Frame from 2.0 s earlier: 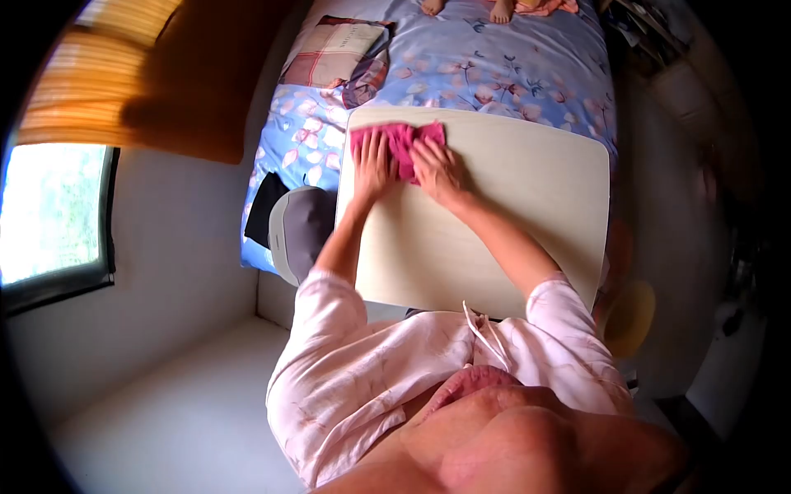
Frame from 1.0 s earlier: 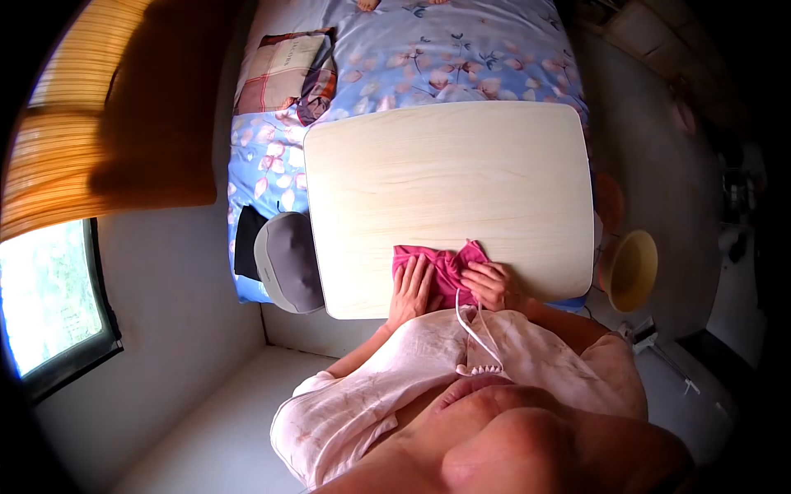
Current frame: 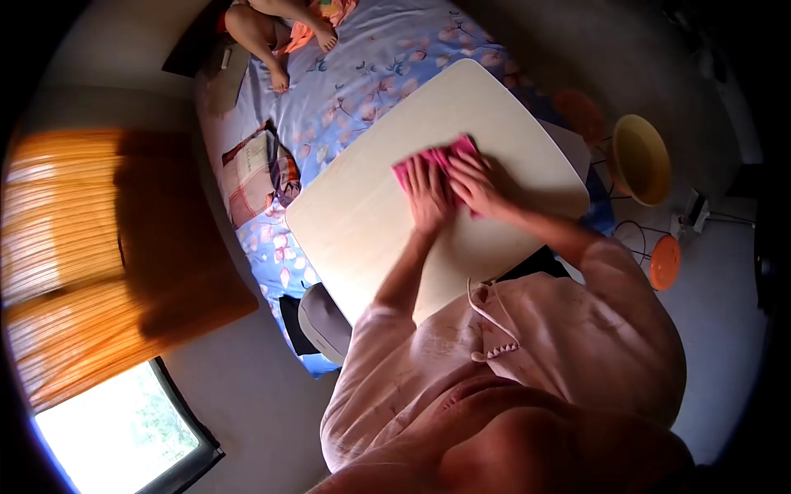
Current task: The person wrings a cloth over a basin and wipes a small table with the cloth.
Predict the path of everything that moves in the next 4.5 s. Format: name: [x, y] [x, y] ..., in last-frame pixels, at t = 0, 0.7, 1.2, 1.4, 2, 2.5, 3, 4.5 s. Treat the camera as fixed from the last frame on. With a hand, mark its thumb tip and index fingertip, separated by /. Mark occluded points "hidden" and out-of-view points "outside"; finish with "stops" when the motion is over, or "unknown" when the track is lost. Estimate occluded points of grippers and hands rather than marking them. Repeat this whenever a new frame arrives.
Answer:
pink cleaning cloth: [439, 170] [463, 194] [507, 197] [510, 193] [526, 198] [446, 97] [513, 162] [551, 207]
left hand: [448, 179]/[432, 155] [473, 212]/[455, 184] [507, 225]/[501, 198] [510, 215]/[503, 188] [525, 223]/[517, 193] [453, 114]/[435, 94] [516, 183]/[505, 153] [548, 233]/[546, 206]
right hand: [454, 180]/[449, 165] [482, 200]/[471, 187] [529, 204]/[521, 193] [529, 200]/[520, 187] [544, 204]/[537, 189] [462, 96]/[454, 84] [530, 164]/[523, 146] [564, 222]/[558, 207]

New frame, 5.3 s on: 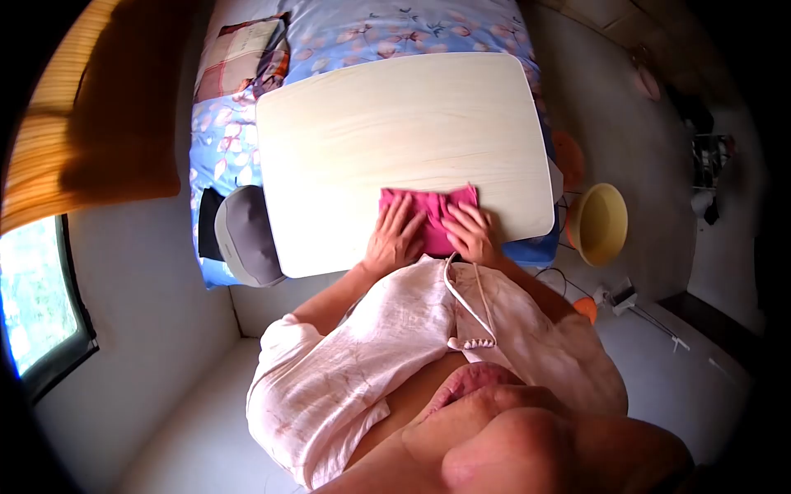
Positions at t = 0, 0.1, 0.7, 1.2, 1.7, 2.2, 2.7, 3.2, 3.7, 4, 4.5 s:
pink cleaning cloth: [430, 219] [401, 154] [367, 232] [332, 190] [322, 132] [314, 207] [328, 203] [355, 99] [416, 185] [408, 91] [445, 153]
left hand: [420, 232]/[423, 201] [396, 174]/[387, 143] [364, 247]/[344, 223] [333, 198]/[310, 178] [320, 136]/[295, 123] [315, 211]/[290, 195] [329, 214]/[309, 190] [355, 99]/[334, 81] [415, 195]/[406, 162] [412, 91]/[400, 71] [446, 168]/[443, 133]
right hand: [449, 225]/[443, 210] [421, 164]/[414, 147] [393, 232]/[381, 223] [360, 193]/[347, 185] [341, 128]/[335, 118] [341, 208]/[330, 200] [358, 210]/[345, 202] [383, 101]/[371, 89] [439, 199]/[431, 184] [430, 100]/[423, 88] [469, 170]/[461, 151]

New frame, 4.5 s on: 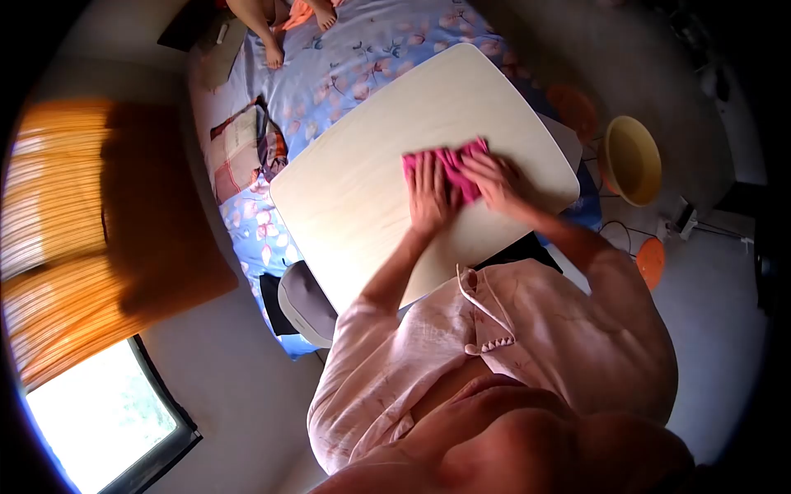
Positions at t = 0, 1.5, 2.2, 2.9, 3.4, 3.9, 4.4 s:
pink cleaning cloth: [449, 170] [495, 134] [510, 169] [484, 196] [425, 99] [447, 95] [510, 183]
left hand: [456, 184]/[437, 154] [498, 154]/[481, 124] [507, 198]/[498, 165] [483, 226]/[475, 194] [436, 133]/[419, 111] [445, 106]/[427, 85] [503, 210]/[492, 182]
right hand: [477, 176]/[461, 162] [519, 135]/[512, 121] [527, 174]/[521, 158] [508, 203]/[500, 189] [453, 108]/[446, 96] [466, 89]/[458, 74] [532, 189]/[525, 171]

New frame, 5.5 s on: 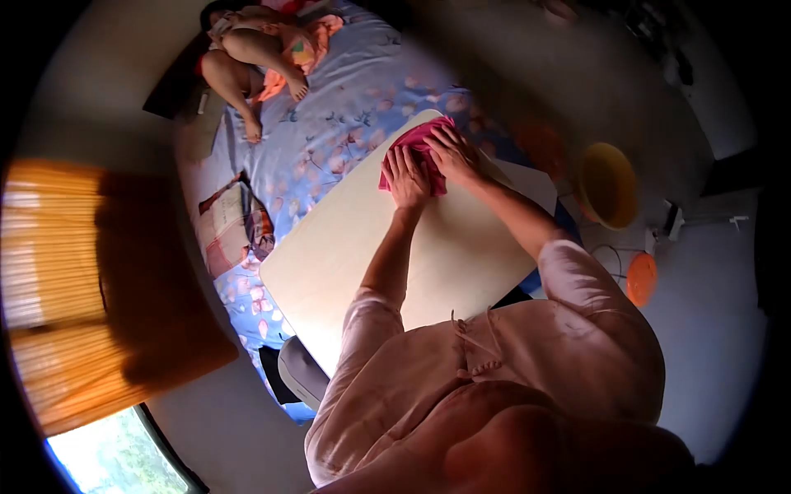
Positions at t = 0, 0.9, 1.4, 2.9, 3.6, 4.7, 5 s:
pink cleaning cloth: [419, 152] [441, 181] [435, 272] [366, 325] [361, 348] [311, 274] [366, 344]
left hand: [423, 159]/[404, 140] [454, 194]/[440, 171] [427, 275]/[413, 250] [372, 331]/[354, 315] [365, 351]/[345, 342] [315, 276]/[299, 266] [372, 353]/[353, 340]
right hand: [432, 144]/[424, 130] [466, 169]/[457, 156] [447, 249]/[433, 237] [387, 311]/[368, 308] [380, 344]/[363, 343] [330, 275]/[316, 269] [392, 345]/[375, 341]

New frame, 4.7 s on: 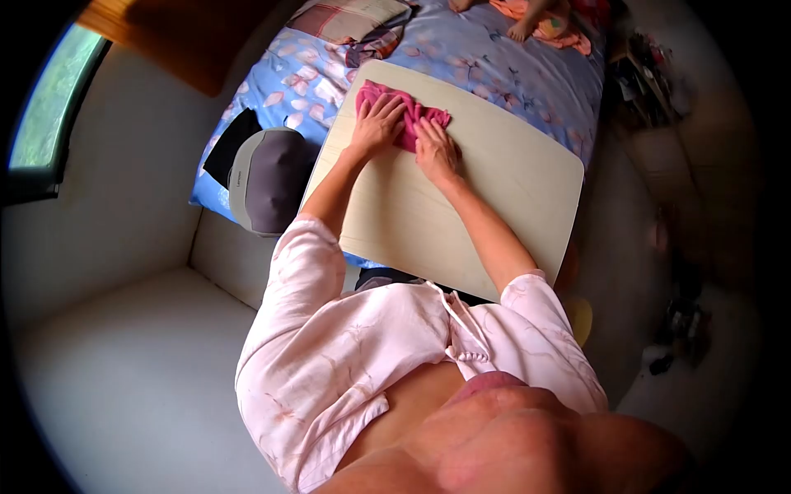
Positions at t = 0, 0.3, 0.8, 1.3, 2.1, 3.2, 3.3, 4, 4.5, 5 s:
pink cleaning cloth: [403, 116] [374, 211] [401, 120] [411, 106] [462, 122] [470, 231] [459, 250] [487, 261] [532, 173] [542, 195]
left hand: [402, 121]/[403, 100] [367, 222]/[369, 195] [395, 128]/[398, 105] [406, 111]/[405, 89] [459, 130]/[460, 109] [452, 237]/[467, 221] [441, 257]/[457, 242] [474, 271]/[490, 252] [527, 179]/[533, 159] [536, 208]/[547, 181]
right hand: [417, 136]/[414, 119] [392, 235]/[382, 217] [416, 137]/[412, 123] [429, 119]/[428, 104] [480, 138]/[477, 120] [486, 246]/[489, 233] [474, 270]/[476, 258] [500, 282]/[502, 266] [548, 196]/[548, 178] [552, 213]/[556, 197]

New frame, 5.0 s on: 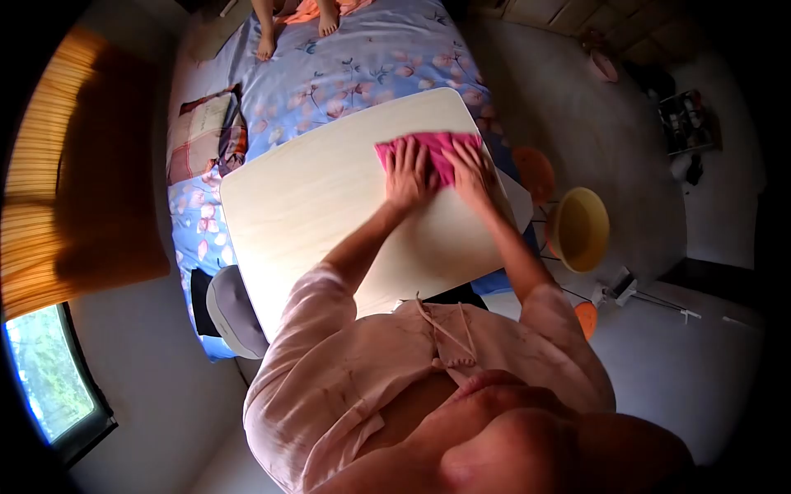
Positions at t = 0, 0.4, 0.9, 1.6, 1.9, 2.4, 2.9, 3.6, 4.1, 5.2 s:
pink cleaning cloth: [430, 157] [452, 229] [421, 122] [420, 112] [464, 225] [411, 114] [417, 203] [386, 227] [385, 282] [314, 176]
left hand: [435, 172]/[423, 141] [447, 253]/[446, 225] [425, 135]/[416, 110] [427, 125]/[419, 101] [453, 250]/[458, 224] [416, 130]/[405, 106] [420, 218]/[411, 190] [386, 243]/[378, 214] [383, 307]/[377, 280] [315, 182]/[302, 160]
right hand: [454, 162]/[444, 146] [480, 235]/[469, 221] [445, 124]/[437, 111] [446, 111]/[439, 98] [488, 228]/[481, 212] [434, 113]/[424, 100] [442, 208]/[432, 190] [408, 228]/[395, 216] [411, 288]/[395, 280] [331, 180]/[321, 168]

